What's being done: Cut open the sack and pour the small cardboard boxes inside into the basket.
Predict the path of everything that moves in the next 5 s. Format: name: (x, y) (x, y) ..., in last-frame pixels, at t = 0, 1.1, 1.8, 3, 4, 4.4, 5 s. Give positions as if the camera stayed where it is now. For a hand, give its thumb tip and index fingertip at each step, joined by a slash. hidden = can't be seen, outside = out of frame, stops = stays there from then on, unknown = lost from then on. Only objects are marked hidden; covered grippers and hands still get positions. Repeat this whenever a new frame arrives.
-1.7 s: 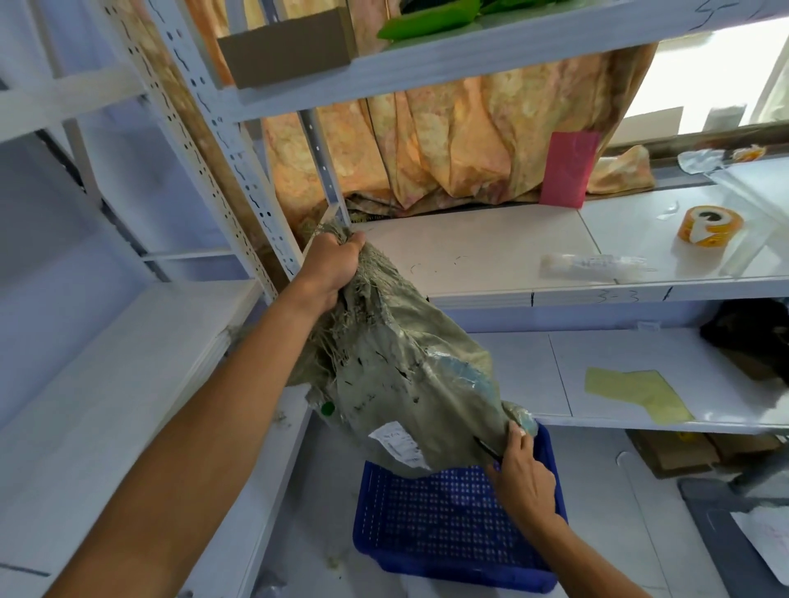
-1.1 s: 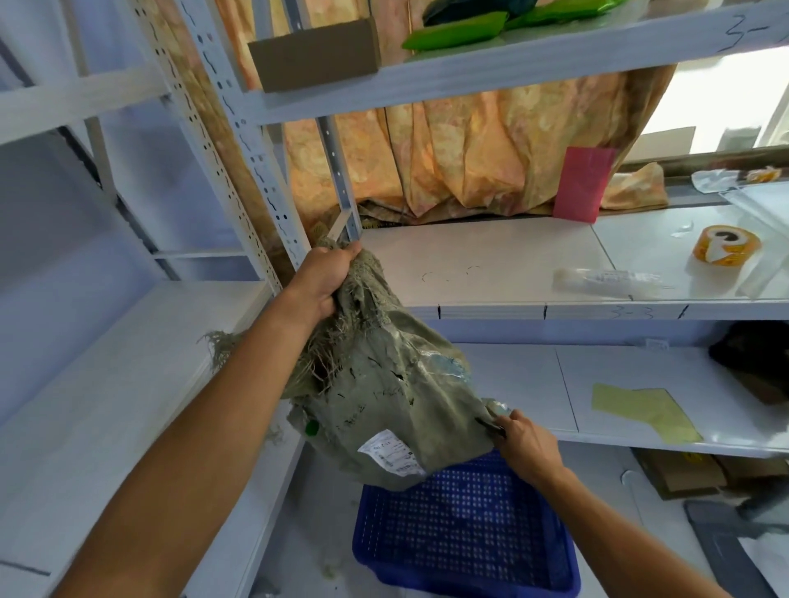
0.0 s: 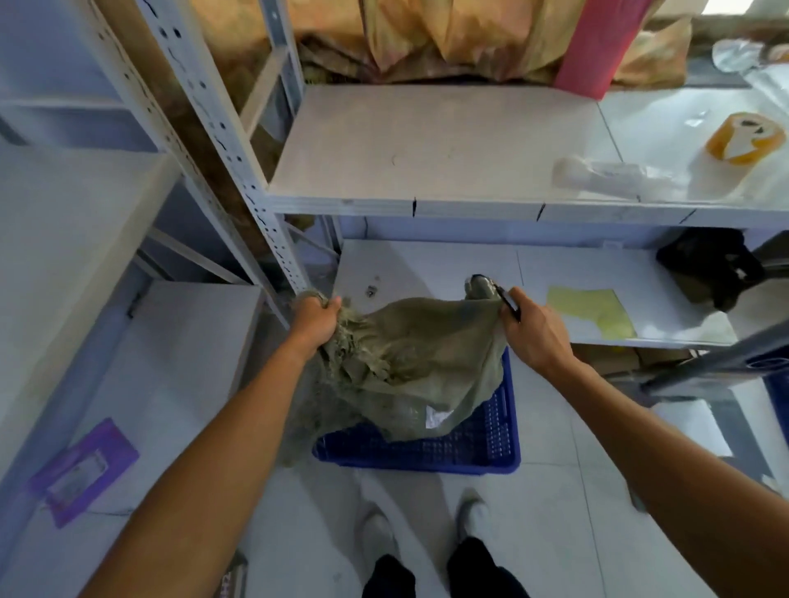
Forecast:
gray-green woven sack: (413, 360) (431, 374) (429, 381) (424, 356) (406, 351) (388, 338) (425, 327)
black utility knife: (508, 302) (469, 347) (462, 341) (484, 347) (474, 318) (495, 331) (542, 288)
left hand: (339, 294)/(336, 319) (442, 321)/(444, 339) (433, 342)/(442, 342) (412, 298)/(414, 301) (331, 284)/(330, 276) (332, 272)/(342, 266) (340, 211)/(323, 209)
right hand: (504, 303)/(506, 309) (467, 350)/(464, 346) (456, 349)/(466, 319) (477, 355)/(476, 355) (469, 328)/(479, 331) (479, 343)/(497, 338) (519, 295)/(529, 301)

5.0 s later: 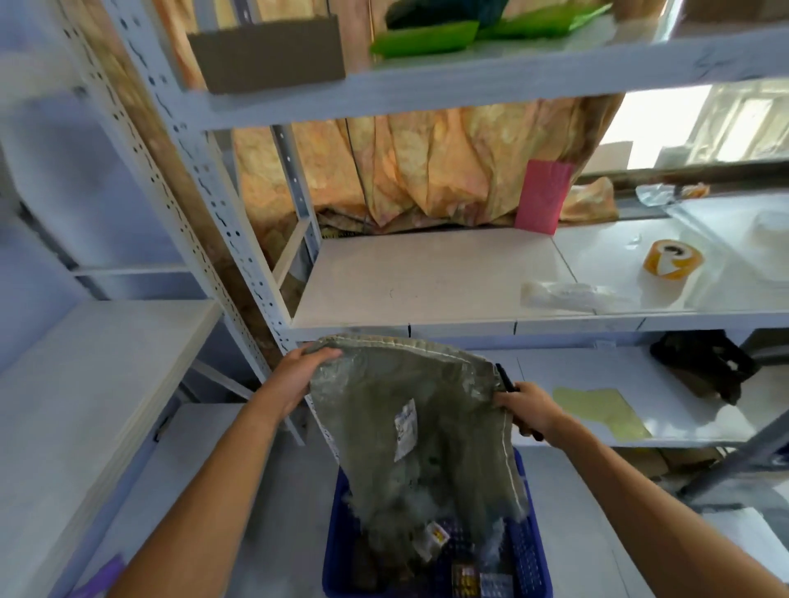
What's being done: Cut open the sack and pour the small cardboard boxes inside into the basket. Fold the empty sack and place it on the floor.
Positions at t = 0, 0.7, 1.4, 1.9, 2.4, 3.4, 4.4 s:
gray-green woven sack: (419, 438) (444, 354) (435, 349) (411, 372) (430, 370) (392, 373) (429, 361)
black utility knife: (514, 397) (510, 284) (536, 202) (464, 212) (491, 202) (469, 304) (522, 192)
left hand: (346, 348)/(334, 344) (419, 246)/(406, 242) (388, 194)/(395, 173) (399, 230)/(400, 209) (435, 261)/(404, 210) (267, 224)/(286, 219) (352, 242)/(397, 263)
right hand: (497, 404)/(505, 409) (490, 240)/(486, 244) (492, 229)/(558, 125) (467, 243)/(488, 253) (447, 187)/(463, 208) (424, 323)/(422, 323) (484, 195)/(474, 177)

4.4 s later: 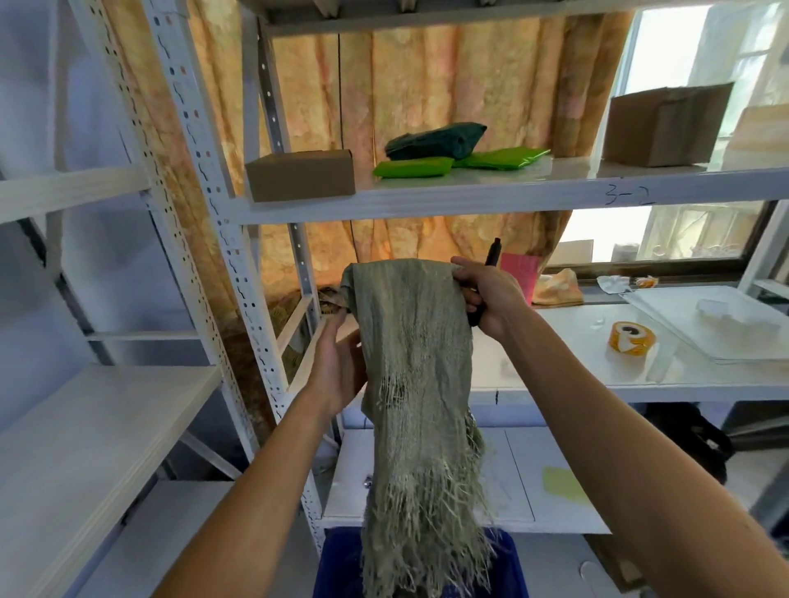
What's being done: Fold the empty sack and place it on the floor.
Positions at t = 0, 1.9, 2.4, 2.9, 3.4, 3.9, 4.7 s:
gray-green woven sack: (415, 413) (419, 507) (391, 437) (404, 471) (429, 463) (532, 500) (567, 541)
black utility knife: (486, 277) (452, 402) (448, 390) (465, 424) (512, 428) (568, 435) (595, 540)
left hand: (355, 311)/(390, 330) (412, 448)/(415, 443) (373, 418)/(378, 403) (398, 461)/(399, 452) (363, 470)/(392, 463) (494, 442)/(498, 460) (584, 549)/(566, 545)
right hand: (458, 279)/(450, 265) (457, 413)/(464, 428) (407, 408)/(435, 386) (436, 447)/(437, 421) (477, 427)/(467, 446) (562, 463)/(559, 461) (577, 529)/(577, 528)

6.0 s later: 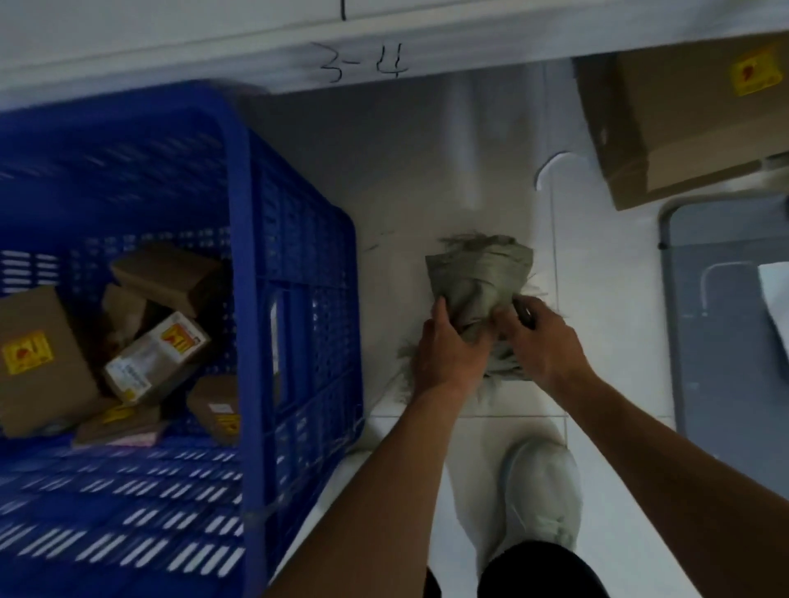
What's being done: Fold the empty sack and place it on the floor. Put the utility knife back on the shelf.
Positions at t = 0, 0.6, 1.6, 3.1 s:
gray-green woven sack: (478, 300) (479, 309) (469, 314) (469, 314)
left hand: (502, 317)/(441, 291) (477, 325)/(435, 295) unknown
right hand: (495, 305)/(502, 303) (502, 301)/(533, 301) unknown

